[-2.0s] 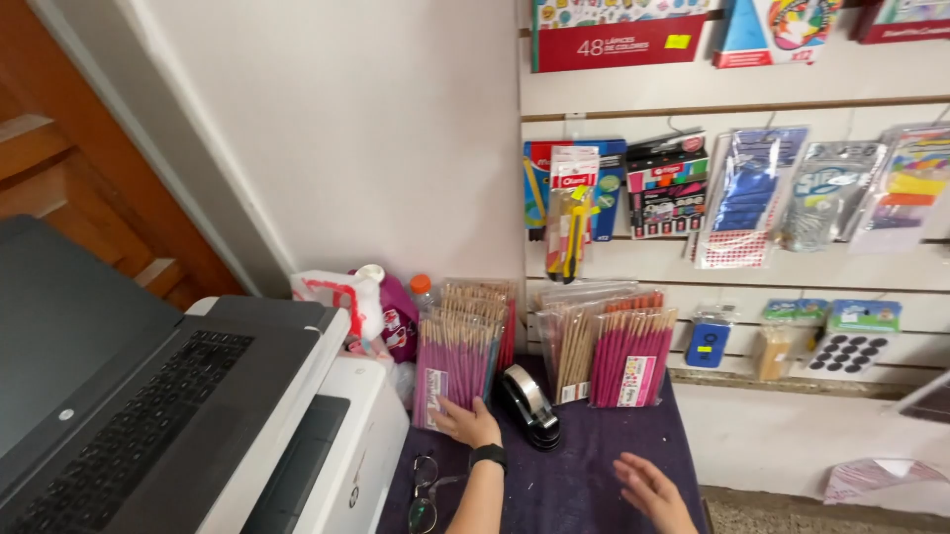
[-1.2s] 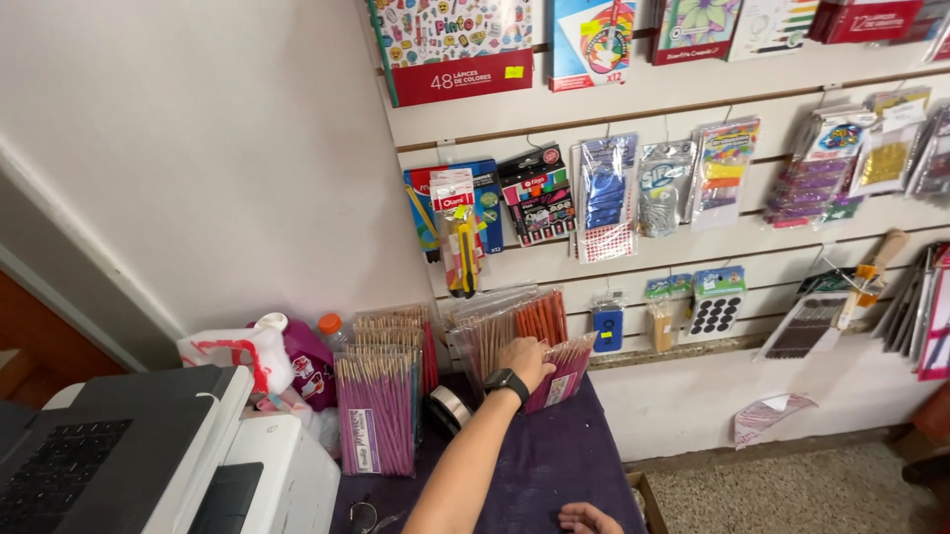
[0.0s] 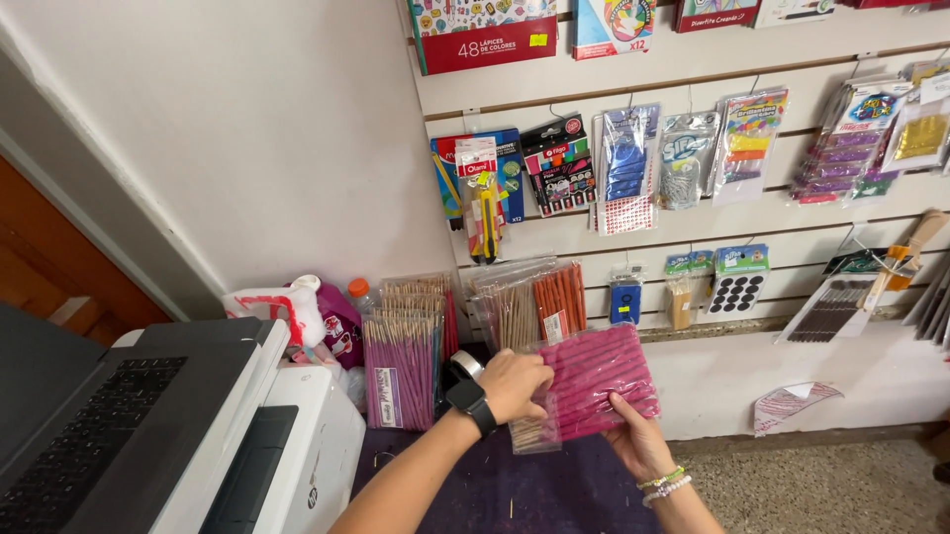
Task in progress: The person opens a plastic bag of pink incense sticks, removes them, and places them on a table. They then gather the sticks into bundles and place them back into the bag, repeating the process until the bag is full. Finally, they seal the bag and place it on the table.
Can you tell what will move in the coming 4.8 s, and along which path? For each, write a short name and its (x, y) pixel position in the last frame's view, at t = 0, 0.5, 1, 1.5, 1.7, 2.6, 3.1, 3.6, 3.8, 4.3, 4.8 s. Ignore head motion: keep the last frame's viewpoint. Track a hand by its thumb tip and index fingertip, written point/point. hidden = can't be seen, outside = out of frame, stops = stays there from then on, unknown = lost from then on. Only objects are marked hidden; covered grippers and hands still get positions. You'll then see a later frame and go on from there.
clear plastic bag: (583, 389) (580, 387) (581, 390) (598, 387) (595, 383) (593, 374) (551, 387) (561, 422) (560, 426) (561, 432) (566, 434)
large bunch of pink incense sticks: (592, 387) (588, 386) (588, 387) (611, 384) (620, 382) (618, 373) (561, 409) (558, 439) (557, 444) (558, 450) (562, 451)
left hand: (549, 420)/(538, 394) (545, 403)/(536, 404) (550, 412)/(544, 414) (536, 379)/(532, 384) (495, 364)/(505, 361) (515, 399)/(499, 387) (532, 327)/(532, 319) (544, 354)/(550, 342) (541, 364)/(546, 356) (542, 372)/(546, 369) (525, 378)/(557, 358)
right hand: (609, 396)/(612, 383) (604, 393)/(609, 383) (602, 395)/(608, 383) (651, 381)/(648, 373) (659, 382)/(656, 372) (653, 378)/(655, 367) (585, 449)/(561, 462) (601, 354)/(596, 341) (581, 378)/(577, 375) (585, 385)/(585, 388) (574, 390)/(596, 390)

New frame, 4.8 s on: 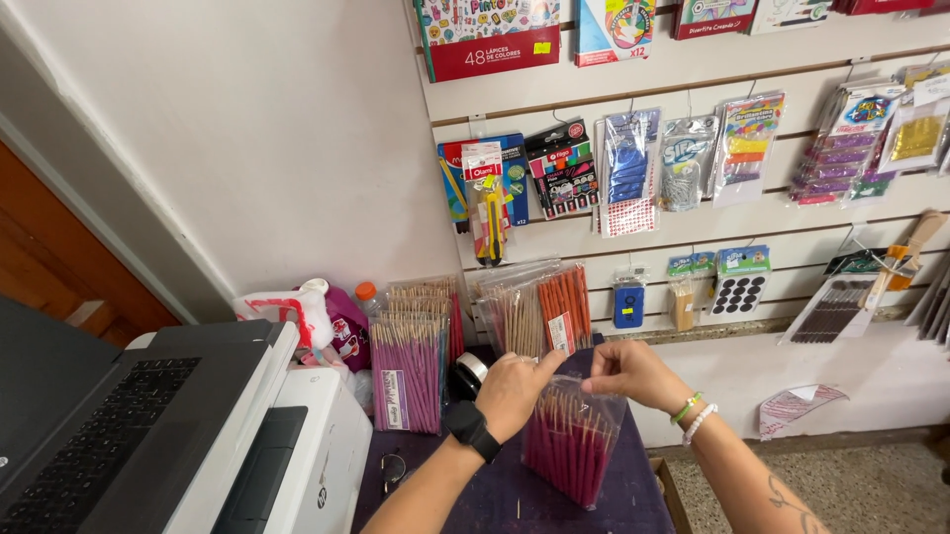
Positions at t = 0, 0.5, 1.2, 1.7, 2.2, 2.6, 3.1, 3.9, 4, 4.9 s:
left hand: (531, 375)/(562, 355) (549, 394)/(577, 356) (575, 382)/(566, 396) (582, 367)/(576, 366) (565, 353)/(555, 368) (560, 355)/(549, 364) (515, 322)/(506, 326) (467, 350)/(459, 377) (460, 379)/(471, 393) (474, 390)/(490, 379)
right hand: (579, 387)/(601, 386) (584, 394)/(586, 389) (590, 370)/(586, 368) (588, 380)/(586, 376) (574, 378)/(586, 384) (575, 375)/(595, 394) (588, 412)/(587, 419) (592, 374)/(595, 373) (595, 374)/(597, 371) (588, 369)/(590, 365)

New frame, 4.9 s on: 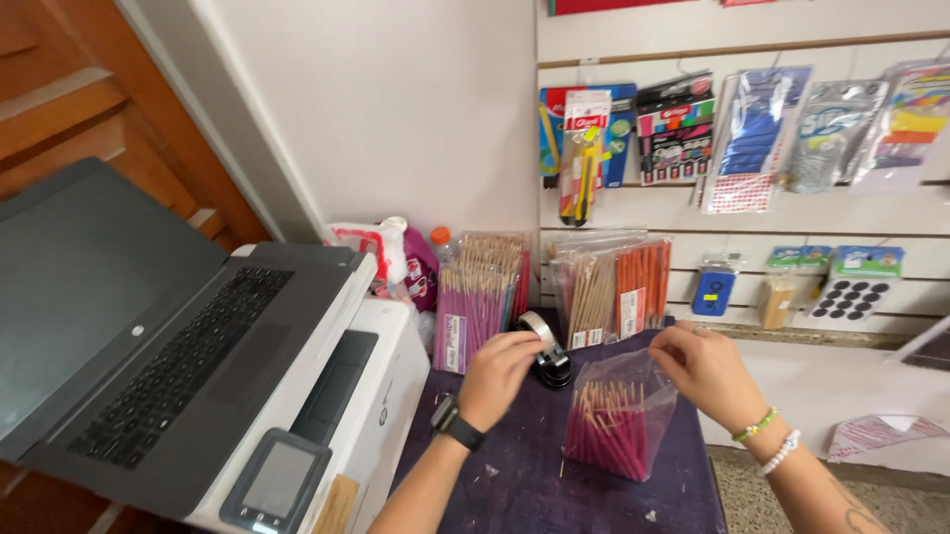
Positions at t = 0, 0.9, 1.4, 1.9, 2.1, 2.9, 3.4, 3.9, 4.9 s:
clear plastic bag: (616, 412) (622, 427) (592, 423) (556, 428) (563, 434) (601, 434) (617, 410) (618, 392) (569, 360)
large bunch of pink incense sticks: (609, 430) (613, 454) (604, 448) (578, 428) (583, 425) (598, 441) (573, 460) (532, 480) (551, 481)
left hand: (529, 353)/(547, 345) (620, 420)/(629, 430) (583, 458)/(603, 419) (548, 450)/(558, 399) (556, 454)/(557, 405) (588, 476)/(588, 414) (554, 508)/(564, 457) (515, 533)/(519, 471) (548, 514)/(500, 457)
right hand: (652, 354)/(655, 351) (625, 488)/(631, 434) (630, 458)/(624, 446) (619, 433)/(611, 421) (626, 408)/(615, 394) (650, 366)/(645, 369) (667, 342)/(667, 349) (674, 329)/(673, 335) (649, 330)/(652, 335)

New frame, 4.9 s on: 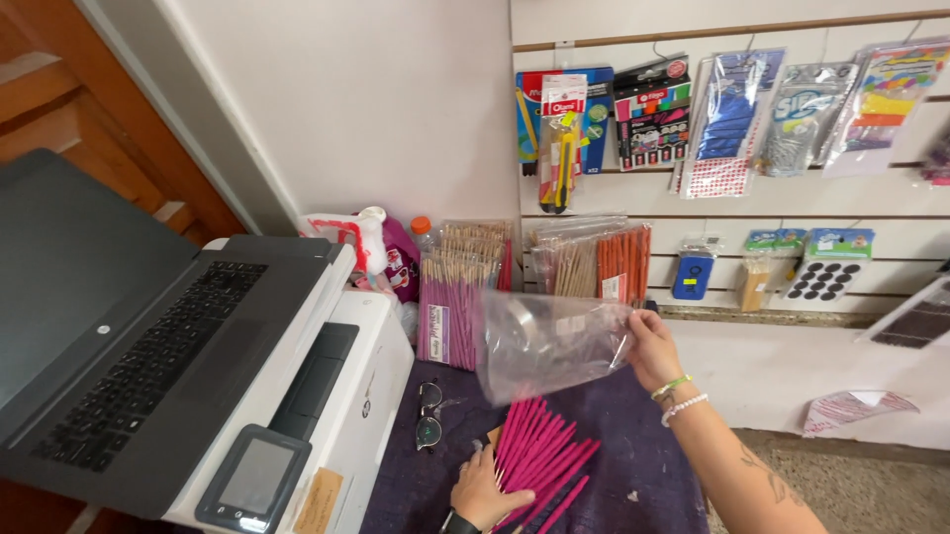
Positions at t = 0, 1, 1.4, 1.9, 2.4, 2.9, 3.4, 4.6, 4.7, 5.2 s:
clear plastic bag: (552, 344) (419, 442) (419, 442) (419, 442) (444, 436) (436, 443) (420, 444) (568, 302) (563, 298) (557, 309)
pink and white label card: (494, 436) (475, 424) (480, 401) (497, 394) (602, 386) (619, 403) stops
left hand: (536, 494)/(489, 443) (493, 446)/(475, 421) (467, 430)/(473, 405) (497, 440)/(500, 429) (478, 500)/(444, 449) (440, 514)/(430, 479) (368, 456)/(366, 446) (570, 236)/(604, 223) (560, 232)/(601, 221) (639, 318)/(630, 315)
right hand: (631, 313)/(634, 318) (499, 378)/(497, 351) (502, 385)/(492, 388) (500, 402)/(505, 402) (616, 391)/(607, 381) (630, 395)/(615, 390) (632, 396)/(617, 377) (667, 366)/(659, 350) (659, 360)/(657, 343) (654, 315)/(644, 298)

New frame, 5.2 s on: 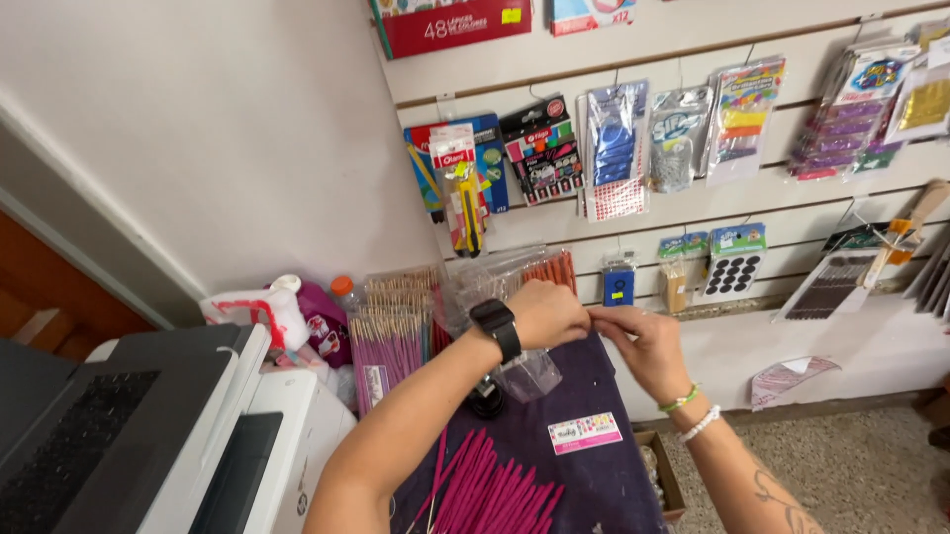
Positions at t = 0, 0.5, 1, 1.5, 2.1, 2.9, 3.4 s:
large bunch of pink incense sticks: (491, 492) (491, 492) (491, 495) (478, 482) (483, 485) (474, 484) (474, 484)
small bunch of pink incense sticks: hidden hidden hidden hidden hidden (557, 388) (590, 382)
left hand: (589, 328)/(581, 326) (470, 395)/(469, 382) (455, 477)/(446, 449) (475, 471)/(442, 452) (458, 467)/(456, 468) (550, 384)/(546, 378) (533, 475)/(542, 476)
right hand: (602, 324)/(591, 308) (769, 393)/(763, 381) (534, 522)/(541, 505) (491, 460)/(494, 439) (513, 465)/(510, 440) (542, 348)/(520, 348) (571, 343)/(548, 342)

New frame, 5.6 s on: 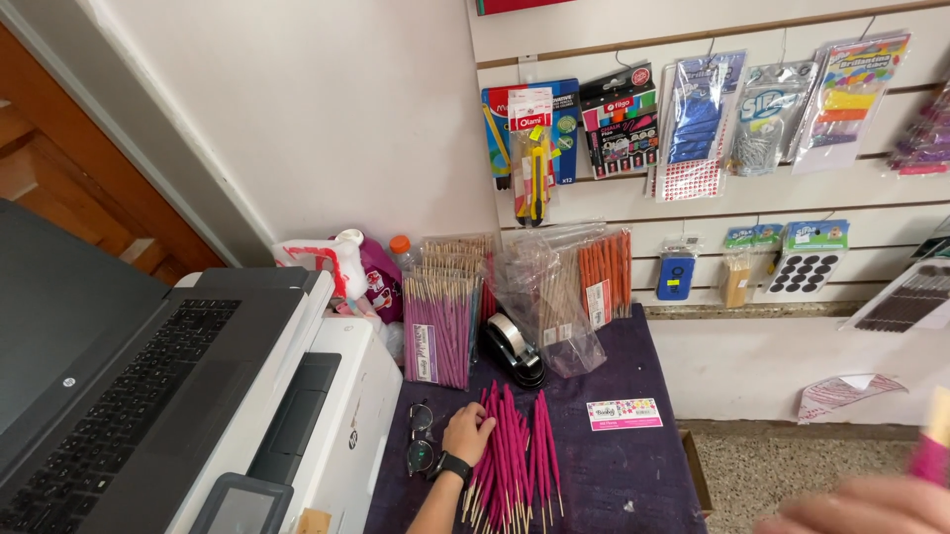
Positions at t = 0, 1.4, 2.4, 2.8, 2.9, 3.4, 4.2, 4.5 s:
small bunch of pink incense sticks: (932, 452) (596, 357) (598, 355) (600, 356) (598, 355) (586, 365) (587, 360) (579, 358)
left hand: (493, 418)/(486, 415) (506, 363)/(506, 355) (491, 404)/(479, 396) (497, 408)/(486, 399) (494, 410)/(486, 400) (517, 331)/(510, 312) (484, 414)/(471, 401) (476, 432)/(463, 416)
right hand: (721, 521)/(725, 490) (576, 332)/(568, 329) (583, 332)/(574, 329) (585, 332)/(575, 329) (584, 332)/(575, 329) (588, 320)/(560, 336) (574, 335)/(567, 333) (565, 335)/(558, 334)

